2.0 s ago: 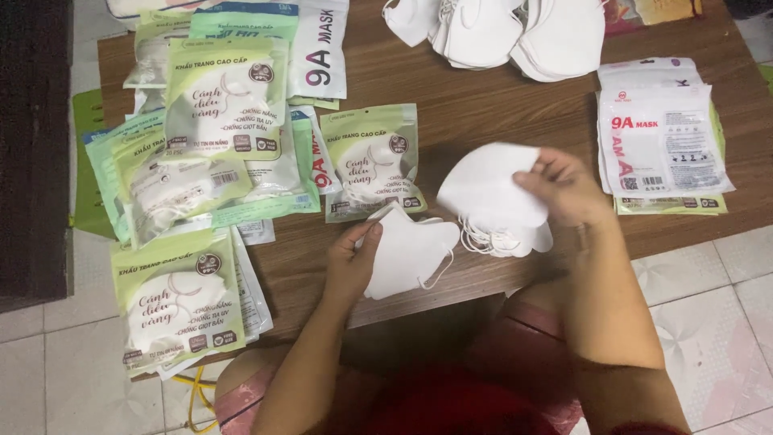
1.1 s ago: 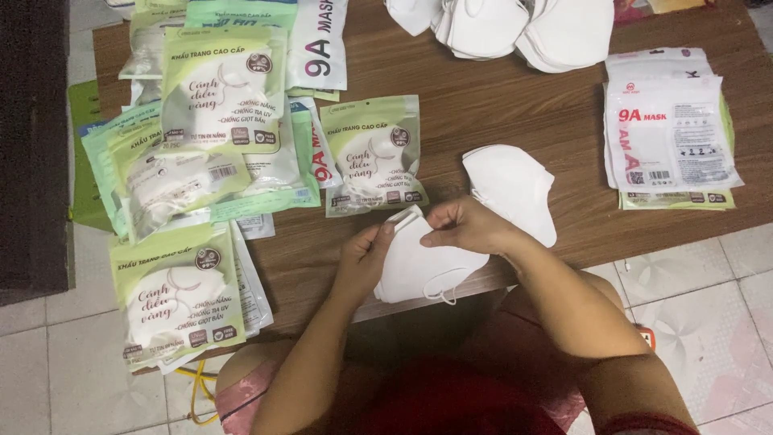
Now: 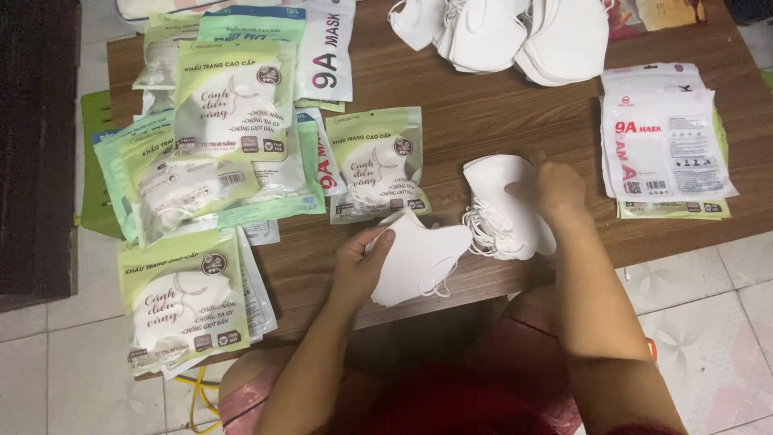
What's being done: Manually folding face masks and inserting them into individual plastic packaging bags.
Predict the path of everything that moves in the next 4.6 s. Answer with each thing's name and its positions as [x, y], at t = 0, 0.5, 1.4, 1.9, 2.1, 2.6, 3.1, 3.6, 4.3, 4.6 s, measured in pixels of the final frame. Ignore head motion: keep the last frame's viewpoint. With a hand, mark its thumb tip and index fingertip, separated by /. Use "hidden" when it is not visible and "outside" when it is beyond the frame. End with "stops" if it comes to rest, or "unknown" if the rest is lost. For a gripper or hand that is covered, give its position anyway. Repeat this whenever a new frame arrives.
white face mask: [501, 193] [500, 197] [504, 193] [502, 195] [500, 193] [481, 226] [426, 264] [426, 267] [416, 251] [421, 249]
left hand: [387, 235]/[391, 231] [387, 233]/[391, 230] [388, 234]/[390, 229] [390, 234]/[391, 231] [387, 233]/[390, 229] [385, 231]/[387, 227] [390, 235]/[397, 233] [392, 238]/[404, 241] [373, 230]/[377, 227] [375, 229]/[378, 226]
right hand: [512, 188]/[534, 161] [529, 202]/[526, 180] [527, 183]/[546, 182] [538, 172]/[546, 173] [529, 191]/[529, 171] [503, 208]/[507, 197] [426, 250]/[431, 245] [426, 250]/[430, 239] [493, 233]/[494, 221] [506, 207]/[505, 193]

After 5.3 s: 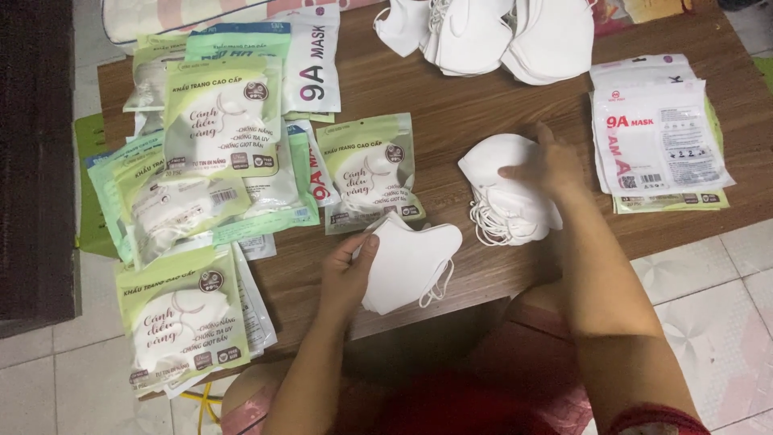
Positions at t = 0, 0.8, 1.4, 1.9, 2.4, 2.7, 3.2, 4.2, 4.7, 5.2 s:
stack of folded white face masks: [406, 262] [403, 259] [387, 265] [399, 273] [406, 269] [405, 259] [408, 261] [406, 259] [388, 270] [404, 268]
white face mask: [502, 175] [496, 176] [424, 253] [411, 273] [416, 270] [408, 260] [410, 263] [403, 263] hidden hidden
white face mask: hidden hidden [502, 180] [502, 180] [502, 180] [502, 180] [502, 180] [494, 176] [434, 252] [417, 271]
left hand: [369, 240]/[375, 237] [368, 239]/[374, 236] [373, 238]/[378, 235] [381, 240]/[390, 241] [393, 248]/[394, 241] [378, 239]/[377, 233] [379, 240]/[380, 235] [379, 239]/[380, 233] [380, 237]/[383, 233] [392, 243]/[394, 241]
right hand: [502, 172]/[539, 130] [521, 171]/[520, 157] [442, 234]/[442, 228] [415, 257]/[415, 246] [419, 250]/[421, 239] [503, 162]/[515, 147] [509, 177]/[530, 144] [526, 169]/[533, 161] [447, 229]/[446, 220] [419, 251]/[420, 243]

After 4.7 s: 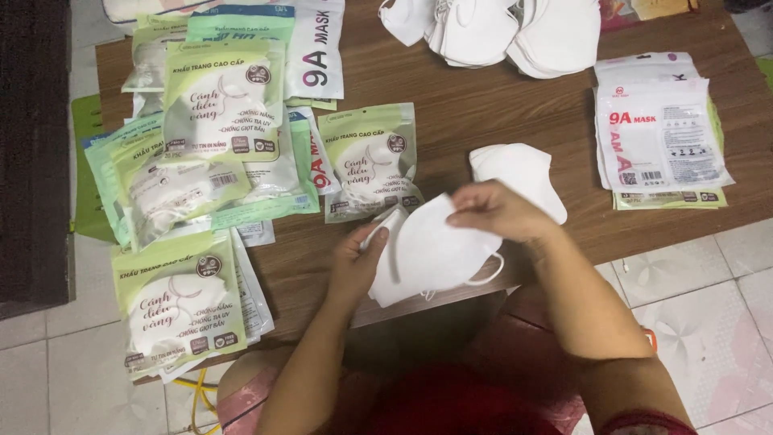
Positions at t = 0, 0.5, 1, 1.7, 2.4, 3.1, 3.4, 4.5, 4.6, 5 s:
stack of folded white face masks: [390, 263] [406, 262] [382, 224] [395, 204] [394, 255] [381, 247] [386, 268] [374, 242] [381, 239] [408, 278]
white face mask: [442, 244] [422, 264] [386, 229] hidden hidden hidden hidden hidden hidden hidden
left hand: [383, 231]/[386, 226] [395, 237]/[397, 235] [336, 219]/[340, 216] [357, 225]/[334, 203] [388, 270]/[374, 248] [382, 263]/[379, 243] [378, 255]/[380, 236] [412, 270]/[373, 240] [411, 259]/[386, 256] [397, 258]/[366, 214]
right hand: [451, 224]/[450, 215] [422, 245]/[423, 237] [415, 236]/[412, 211] [410, 248]/[417, 221] [407, 254]/[408, 206] [387, 254]/[401, 192] [400, 260]/[401, 205] [401, 260]/[405, 240] [408, 255]/[412, 234] [413, 282]/[412, 265]

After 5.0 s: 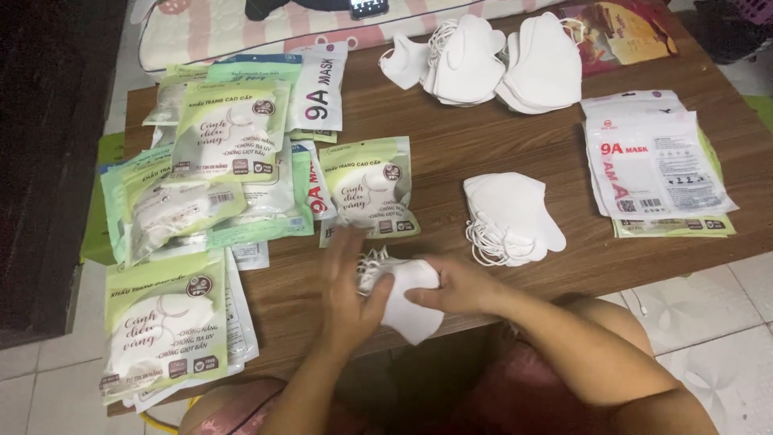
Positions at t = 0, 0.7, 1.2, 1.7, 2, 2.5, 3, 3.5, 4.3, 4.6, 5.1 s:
stack of folded white face masks: [405, 297] [413, 300] [396, 285] [393, 284] [396, 288] [394, 289] [394, 288] [394, 287] [397, 287] stops
left hand: [392, 272]/[362, 227] [390, 256]/[400, 268] [367, 241]/[400, 251] [364, 231]/[401, 239] [364, 237]/[399, 248] [359, 240]/[397, 249] [359, 236]/[395, 245] [361, 238]/[394, 247] [363, 239]/[396, 247] [373, 231]/[407, 241] [372, 235]/[399, 251]
right hand: [410, 303]/[410, 286] [402, 290]/[403, 281] [417, 254]/[397, 246] [416, 257]/[398, 229] [414, 265]/[403, 256] [413, 266]/[401, 260] [411, 267]/[400, 259] [413, 266]/[401, 259] [416, 266]/[406, 260] [413, 272]/[399, 241] [418, 267]/[405, 260]

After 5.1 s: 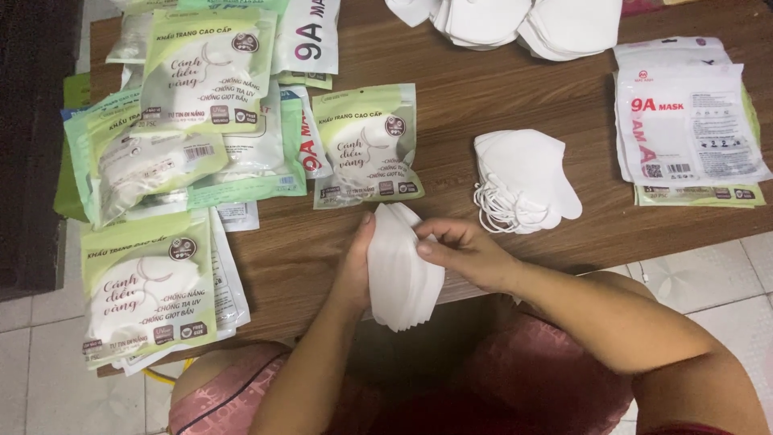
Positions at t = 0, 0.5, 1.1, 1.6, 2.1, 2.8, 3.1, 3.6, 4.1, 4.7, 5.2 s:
right hand: [423, 248]/[408, 239] [423, 248]/[409, 239] [426, 238]/[406, 232] [422, 245]/[408, 232] [421, 248]/[405, 237] [421, 246]/[408, 232] [420, 245]/[403, 234] [421, 253]/[408, 237] [415, 256]/[398, 209] [418, 253]/[403, 232] [416, 259]/[404, 229]

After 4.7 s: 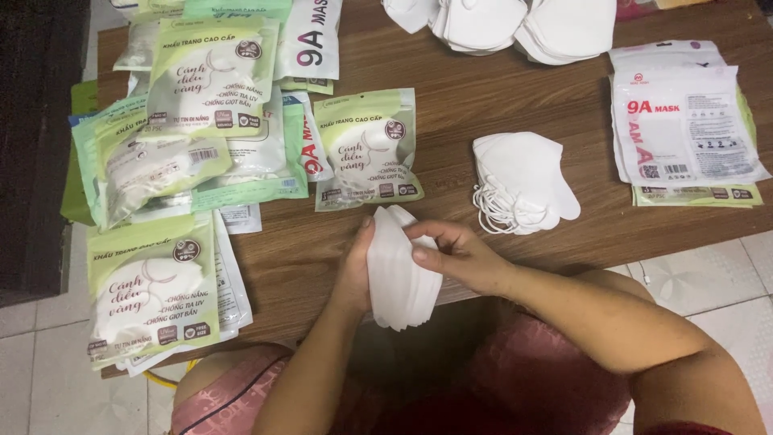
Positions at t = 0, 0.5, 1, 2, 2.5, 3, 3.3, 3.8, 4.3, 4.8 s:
stack of folded white face masks: [402, 267] [401, 267] [401, 264] [406, 220] [376, 225] [382, 230] [378, 251] [370, 255] [354, 241] [344, 256]
left hand: [367, 216]/[400, 230] [367, 218]/[398, 229] [371, 211]/[400, 223] [387, 243]/[384, 266] [385, 246]/[376, 224] [392, 268]/[377, 241] [386, 275]/[382, 256] [389, 296]/[381, 274] [363, 350]/[355, 323] [392, 286]/[381, 261]
right hand: [417, 256]/[402, 235] [415, 261]/[404, 232] [413, 259]/[400, 200] [429, 209]/[427, 186] [422, 243]/[423, 215] [427, 242]/[415, 207] [427, 240]/[409, 211] [423, 250]/[405, 220] [452, 194]/[439, 154] [624, 148]/[644, 124]

